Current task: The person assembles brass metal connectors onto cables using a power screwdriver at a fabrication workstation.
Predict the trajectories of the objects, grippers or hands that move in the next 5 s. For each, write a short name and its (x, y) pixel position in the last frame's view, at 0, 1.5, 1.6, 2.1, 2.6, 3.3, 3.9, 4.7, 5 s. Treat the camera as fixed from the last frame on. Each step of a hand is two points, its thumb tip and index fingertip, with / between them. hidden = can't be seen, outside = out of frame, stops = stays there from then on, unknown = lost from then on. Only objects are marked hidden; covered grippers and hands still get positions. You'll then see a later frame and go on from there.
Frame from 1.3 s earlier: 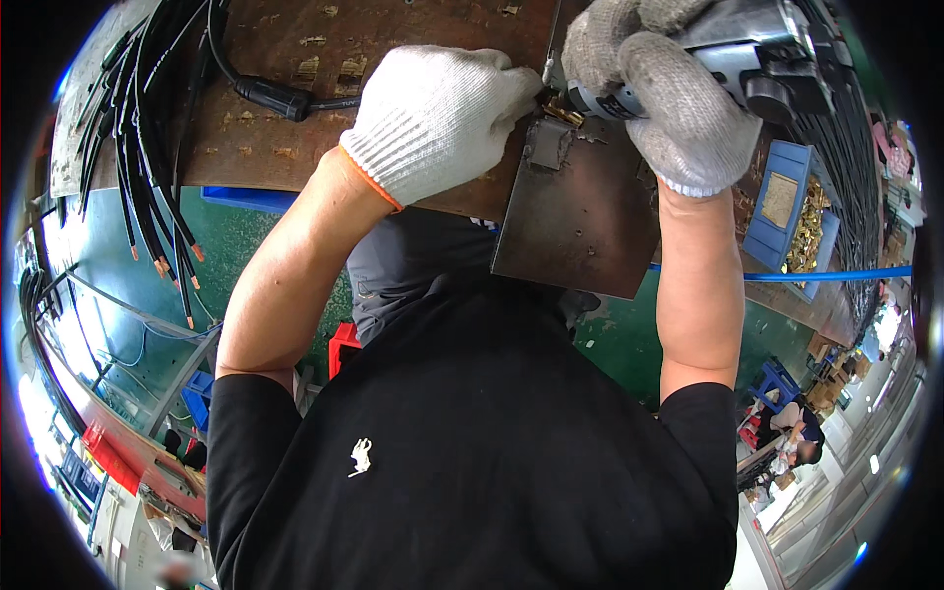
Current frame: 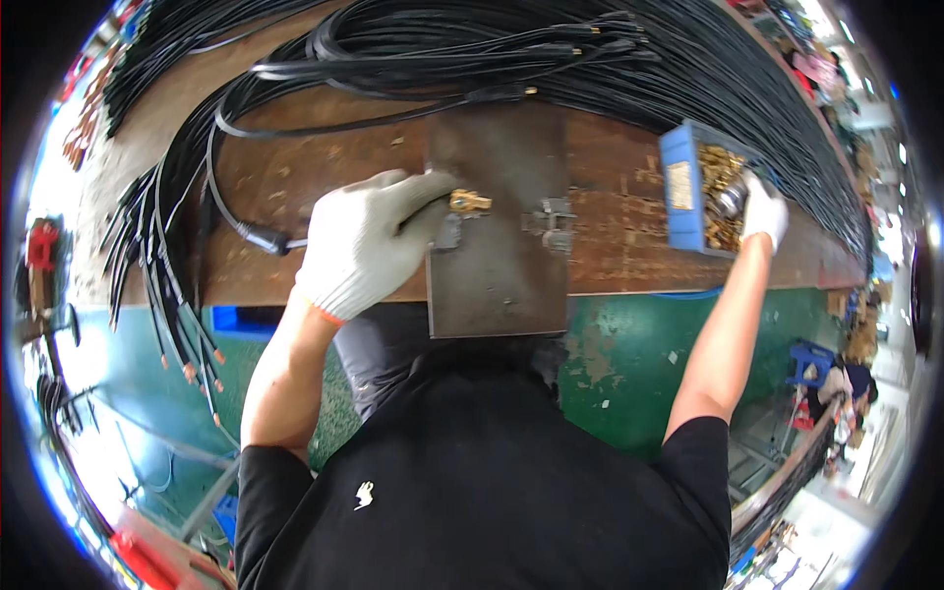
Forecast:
black cable with sleeve: (263, 236) (325, 226) (335, 226) (378, 246) (397, 252) (424, 250) (413, 235) (393, 88) (415, 108)
brass connector: (469, 201) (512, 169) (507, 178) (484, 233) (465, 248) (475, 245) hidden hidden hidden
left hand: (429, 210)/(440, 186) (326, 236)/(317, 193) (340, 240)/(331, 196) (398, 271)/(389, 210) (440, 290)/(414, 226) (459, 284)/(431, 222) (429, 237)/(455, 160) (443, 99)/(465, 93) (463, 109)/(480, 102)
right hand: (746, 170)/(758, 177) (527, 161)/(499, 146) (522, 174)/(495, 155) (495, 249)/(496, 214) (476, 267)/(478, 235) (485, 256)/(484, 236) (442, 221)/(440, 203) (455, 73)/(431, 86) (455, 87)/(429, 88)

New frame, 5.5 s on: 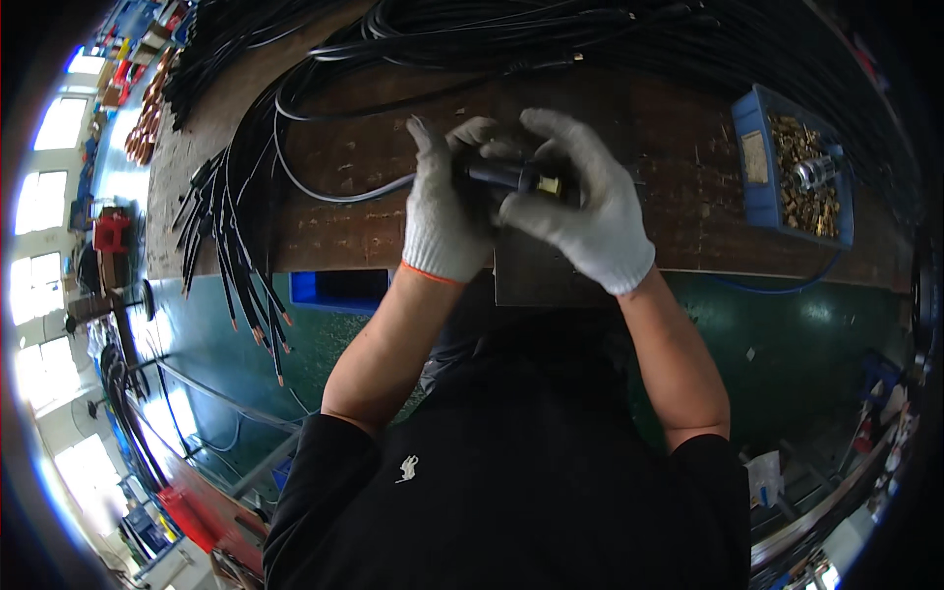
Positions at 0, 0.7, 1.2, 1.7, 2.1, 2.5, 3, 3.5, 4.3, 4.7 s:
black cable with sleeve: (499, 176) (483, 200) (456, 51) hidden hidden hidden hidden hidden hidden hidden
brass connector: (547, 184) (489, 216) hidden hidden hidden hidden hidden hidden hidden hidden
black cable with sleeve: hidden hidden hidden (228, 252) (222, 253) (354, 191) (477, 188) (416, 173) (461, 169) (464, 171)
left hand: (398, 124)/(481, 129) (414, 145)/(499, 141) (419, 212)/(405, 196) (243, 263)/(218, 255) (227, 253)/(214, 247) (374, 229)/(386, 216) (490, 208)/(499, 206) (395, 166)/(441, 180) (319, 125)/(295, 79) (337, 59)/(335, 58)
right hand: (506, 194)/(523, 120) (455, 234)/(463, 177) (576, 60)/(581, 37) (438, 164)/(426, 146) (467, 174)/(453, 156) (460, 201)/(450, 178) (534, 210)/(526, 194) (472, 200)/(486, 161) (543, 194)/(546, 196) (544, 193)/(545, 192)

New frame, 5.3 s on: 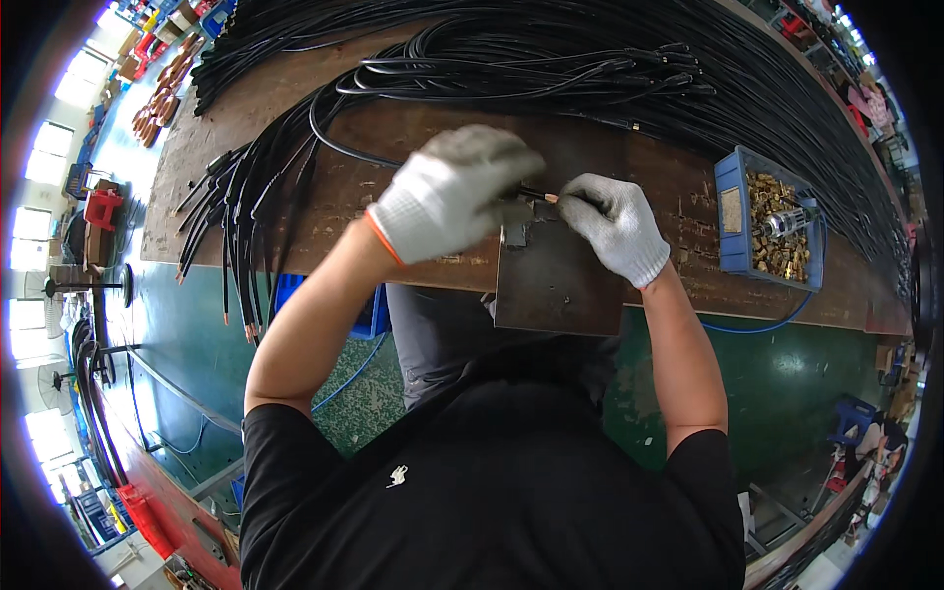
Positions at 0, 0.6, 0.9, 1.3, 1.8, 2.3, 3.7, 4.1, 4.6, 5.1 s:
black cable with sleeve: (509, 189) (372, 193) (372, 187) (376, 192) (373, 198) (371, 196) (372, 201) (376, 197) (381, 204) (367, 198)
brass connector: hidden hidden hidden hidden hidden (575, 193) (521, 196) (516, 199) (512, 204) (514, 210)
left hand: (510, 187)/(523, 146) (487, 220)/(491, 212) (475, 217)/(475, 210) (492, 219)/(502, 204) (491, 222)/(515, 200) (483, 214)/(510, 186) (496, 208)/(499, 190) (493, 203)/(494, 189) (492, 212)/(497, 197) (481, 215)/(484, 205)
right hand: (563, 204)/(559, 212) (532, 221)/(540, 211) (577, 226)/(581, 221) (750, 192)/(754, 179) (777, 166)/(774, 165) (588, 170)/(577, 166) (529, 186)/(527, 183) (523, 191)/(531, 184) (520, 197)/(526, 185) (567, 184)/(580, 177)

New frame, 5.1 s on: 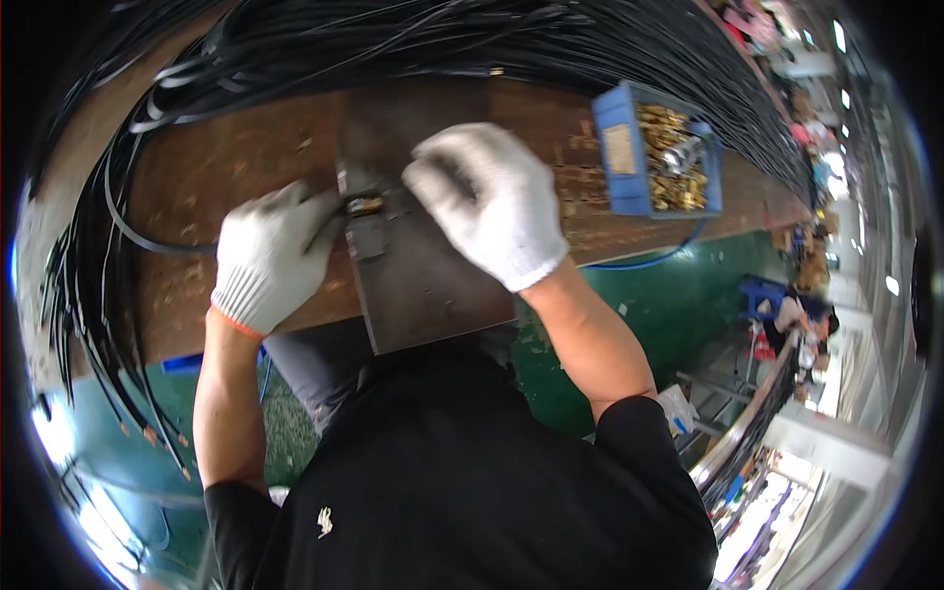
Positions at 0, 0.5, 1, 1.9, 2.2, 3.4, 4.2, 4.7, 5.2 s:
silver pneumatic screwdriver: (683, 156) (700, 145) (759, 163) (390, 159) (345, 179) (590, 137) (694, 157) stops
black cable with sleeve: (192, 249) (204, 236) (202, 240) (203, 238) (207, 236) (189, 242) (196, 245) (209, 244) (310, 215)
brass connector: (366, 204) (381, 194) (374, 195) (380, 194) (378, 196) (376, 188) (406, 187) (415, 191) (422, 170)
left hand: (326, 222)/(328, 207) (344, 210)/(342, 198) (339, 209)/(340, 194) (343, 206)/(341, 191) (342, 209)/(340, 196) (328, 204)/(330, 178) (364, 209)/(364, 179) (375, 221)/(374, 192) (301, 236)/(304, 186)
right hand: (428, 163)/(443, 149) (675, 131)/(693, 129) (783, 156)/(771, 140) (420, 108)/(412, 39) (371, 134)/(294, 105) (718, 58)/(669, 9) (714, 124)/(732, 127) (422, 190)/(403, 174) (433, 168)/(408, 150)

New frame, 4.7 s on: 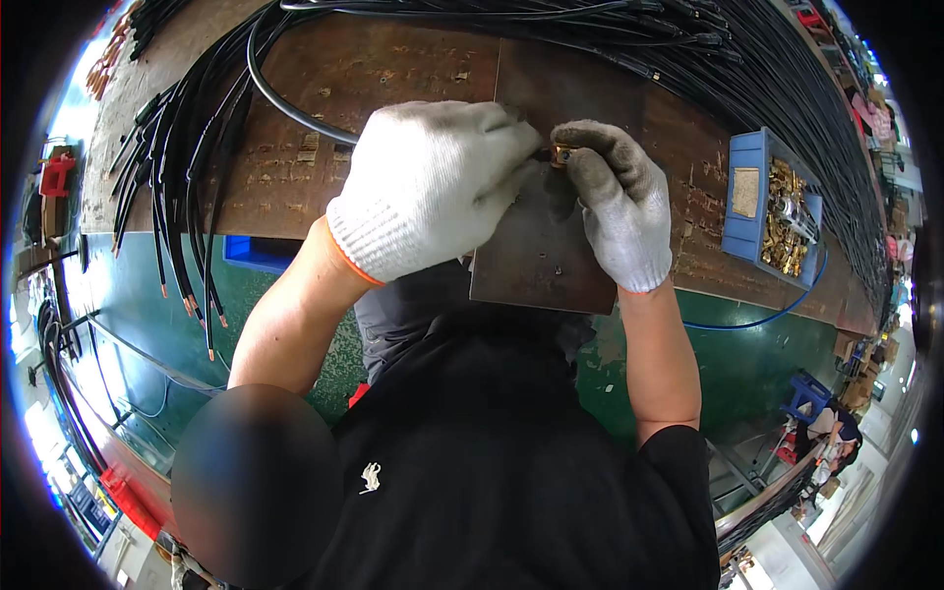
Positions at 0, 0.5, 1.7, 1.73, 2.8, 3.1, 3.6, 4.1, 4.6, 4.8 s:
black cable with sleeve: (336, 134) (450, 140) (462, 162) (462, 163) (470, 10) (482, 37) (455, 122) (455, 158) outside outside
brass connector: (561, 153) (575, 134) (544, 162) (543, 164) hidden hidden (534, 140) (476, 182) hidden hidden
left hand: (515, 167)/(522, 140) (432, 159)/(453, 112) (481, 195)/(501, 136) (479, 192)/(496, 134) (551, 36)/(546, 34) (559, 55)/(579, 50) (382, 52)/(473, 83) (397, 77)/(482, 99) (302, 169)/(289, 156) (196, 206)/(182, 196)
right hand: (567, 155)/(551, 135) (590, 134)/(569, 111) (549, 177)/(552, 154) (547, 177)/(551, 155) (557, 4)/(520, 5) (538, 25)/(511, 28) (487, 187)/(509, 111) (435, 202)/(465, 134) (664, 49)/(658, 38) (625, 57)/(618, 46)

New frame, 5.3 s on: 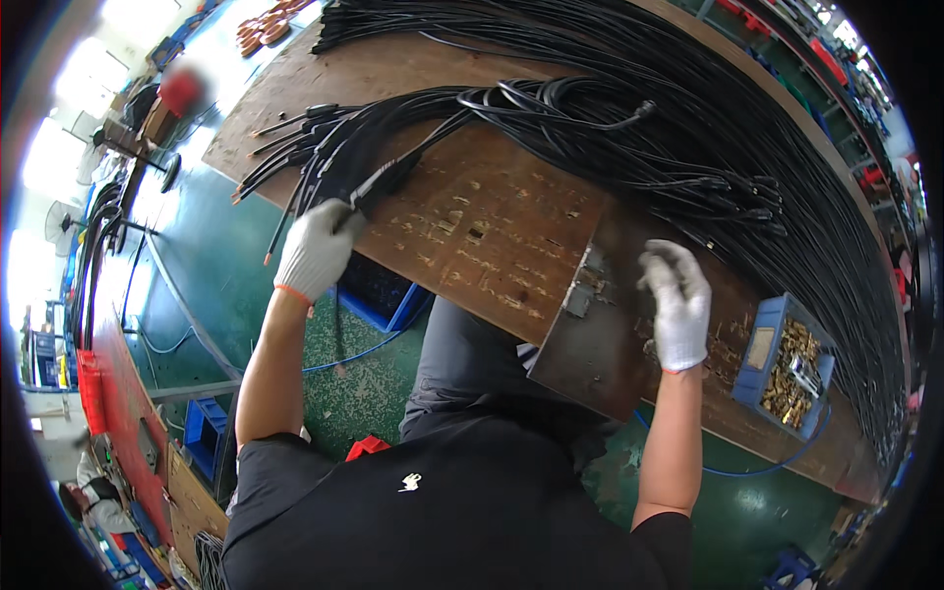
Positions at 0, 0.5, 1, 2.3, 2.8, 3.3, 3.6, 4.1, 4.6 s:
black cable with sleeve: (376, 183) (457, 216) (467, 227) (470, 221) (461, 221) (457, 216) (459, 215) (450, 215) (435, 205)
brass connector: hidden hidden hidden hidden (717, 329) (620, 281) (619, 283) (597, 289) (592, 273)
left hand: (356, 216)/(350, 219) (456, 239)/(464, 258) (503, 310)/(520, 300) (564, 302)/(585, 286) (547, 295)/(579, 283) (563, 283)/(592, 265) (562, 279)/(594, 261) (562, 295)/(587, 273) (567, 274)/(576, 262)
right hand: (650, 257)/(647, 245) (532, 362)/(546, 348) (544, 337)/(561, 330) (784, 386)/(792, 367) (737, 331)/(730, 313) (640, 290)/(636, 270) (637, 292)/(633, 271) (609, 293)/(609, 274) (600, 284)/(602, 267)

